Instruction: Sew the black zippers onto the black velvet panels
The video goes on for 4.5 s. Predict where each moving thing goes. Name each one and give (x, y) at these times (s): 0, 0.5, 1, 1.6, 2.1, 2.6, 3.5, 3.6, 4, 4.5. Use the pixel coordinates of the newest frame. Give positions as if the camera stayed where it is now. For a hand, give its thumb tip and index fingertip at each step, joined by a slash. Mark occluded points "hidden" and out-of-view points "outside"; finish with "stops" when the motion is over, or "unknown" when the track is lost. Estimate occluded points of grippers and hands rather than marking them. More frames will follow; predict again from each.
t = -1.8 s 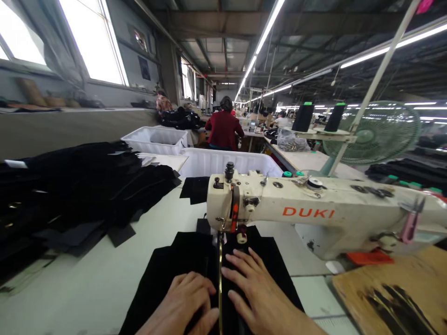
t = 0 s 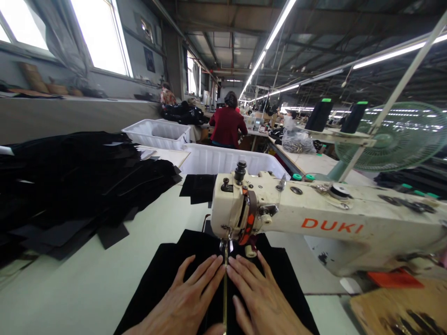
black velvet panel with zipper attached: (265, 284) (266, 276) (275, 305) (286, 325) (287, 315) (281, 320) (273, 290) (272, 283) (267, 263) (263, 245)
plain black velvet panel: (178, 284) (181, 276) (179, 304) (166, 318) (172, 316) (166, 323) (177, 274) (178, 270) (181, 255) (186, 232)
left hand: (219, 322)/(233, 270) (221, 308)/(231, 261) outside/(233, 284) outside outside outside unknown
right hand: (245, 296)/(223, 268) (247, 283)/(224, 259) (237, 311)/(227, 282) outside outside outside (232, 323)/(223, 323) (231, 315)/(223, 314) (230, 287)/(220, 286) (235, 264)/(228, 252)

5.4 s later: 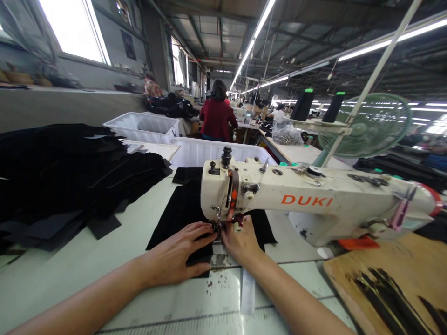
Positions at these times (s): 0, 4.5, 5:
black zipper with gold teeth: hidden outside (223, 309)
right hand: (224, 226)/(222, 225) outside (223, 290)/(228, 291)

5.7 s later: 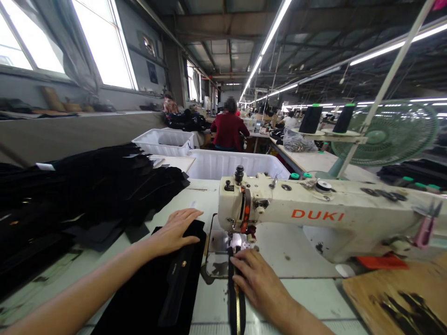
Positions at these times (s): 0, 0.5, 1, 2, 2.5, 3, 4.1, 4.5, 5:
black zipper with gold teeth: (237, 293) (236, 291) (238, 292) (235, 281) (237, 281) (240, 309) (240, 324) (238, 315) (235, 283)
black velvet panel with gold ring: (162, 279) (200, 275) (199, 275) (197, 263) (196, 262) (192, 304) (191, 314) (187, 312) hidden
left hand: (199, 240)/(204, 222) (219, 258)/(223, 235) (225, 286)/(233, 254) (221, 274)/(236, 246) (220, 275)/(236, 247) outside/(238, 291) outside outside unknown
right hand: (236, 276)/(228, 261) (237, 278)/(228, 261) (237, 278)/(228, 260) (239, 259)/(231, 243) (241, 258)/(230, 244) (259, 321)/(236, 284) outside outside (246, 268)/(227, 258)

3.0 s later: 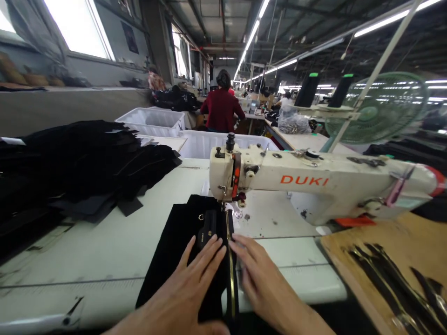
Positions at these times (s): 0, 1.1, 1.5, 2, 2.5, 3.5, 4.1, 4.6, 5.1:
black zipper with gold teeth: (231, 261) (231, 269) (229, 264) (227, 243) (227, 232) (227, 244) (225, 233) (225, 215) (225, 209)
black velvet panel with gold ring: (187, 253) (186, 257) (184, 257) hidden hidden (191, 227) (187, 219) (191, 202) (194, 196)
left hand: (222, 301)/(229, 246) (192, 307)/(231, 282) (200, 319)/(232, 283) unknown
right hand: (247, 269)/(228, 243) (236, 316)/(224, 303) (234, 312)/(222, 304) (238, 232)/(220, 224) (238, 218)/(234, 213) (233, 209)/(234, 211) (236, 226)/(225, 221) (236, 223)/(223, 216) (238, 225)/(224, 213)

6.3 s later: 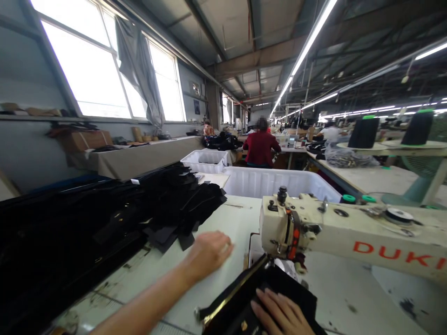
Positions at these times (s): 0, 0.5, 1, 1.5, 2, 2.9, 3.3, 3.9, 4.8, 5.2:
black zipper with gold teeth: (234, 290) (280, 302) (282, 321) (281, 319) (280, 318) (281, 306) (282, 307) (286, 321) stops
black velvet panel with gold ring: (269, 305) (328, 305) (333, 330) (330, 327) (329, 325) (324, 304) (323, 302) outside outside outside
plain black velvet panel: hidden (178, 208) (201, 240) (238, 293) (238, 294) (239, 281) (240, 282) (237, 313) (235, 316) (235, 317)
left hand: (230, 246)/(225, 248) (189, 202)/(186, 203) unknown
right hand: (267, 323)/(259, 305) (294, 319)/(280, 294) outside/(272, 305) outside/(278, 303) outside/(280, 299) (300, 310)/(276, 277) (296, 303)/(276, 273) outside outside outside

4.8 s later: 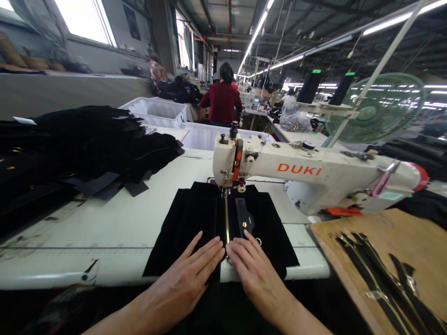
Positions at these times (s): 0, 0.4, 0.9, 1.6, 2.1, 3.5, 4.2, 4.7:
black zipper with gold teeth: (227, 221) (227, 222) (227, 212) (225, 198) (225, 194) hidden hidden hidden
black velvet panel with gold ring: (260, 228) (260, 228) (259, 220) (254, 203) (253, 196) (253, 198) (255, 195) (254, 190)
plain black velvet panel: (187, 228) (187, 228) (189, 216) (192, 196) (194, 185) (194, 187) (193, 185) (194, 183)
left hand: (196, 274)/(233, 251) (198, 272)/(235, 252) (212, 247)/(229, 239) (209, 228)/(226, 214) (212, 211)/(226, 201) (215, 203)/(224, 200) (210, 205)/(227, 200) (211, 205)/(224, 199)
right hand: (238, 264)/(222, 249) (234, 255)/(224, 254) (229, 240)/(226, 240) (227, 216)/(222, 214) (230, 205)/(225, 197) (226, 203)/(224, 202) (228, 201)/(224, 199) (233, 197)/(232, 198)

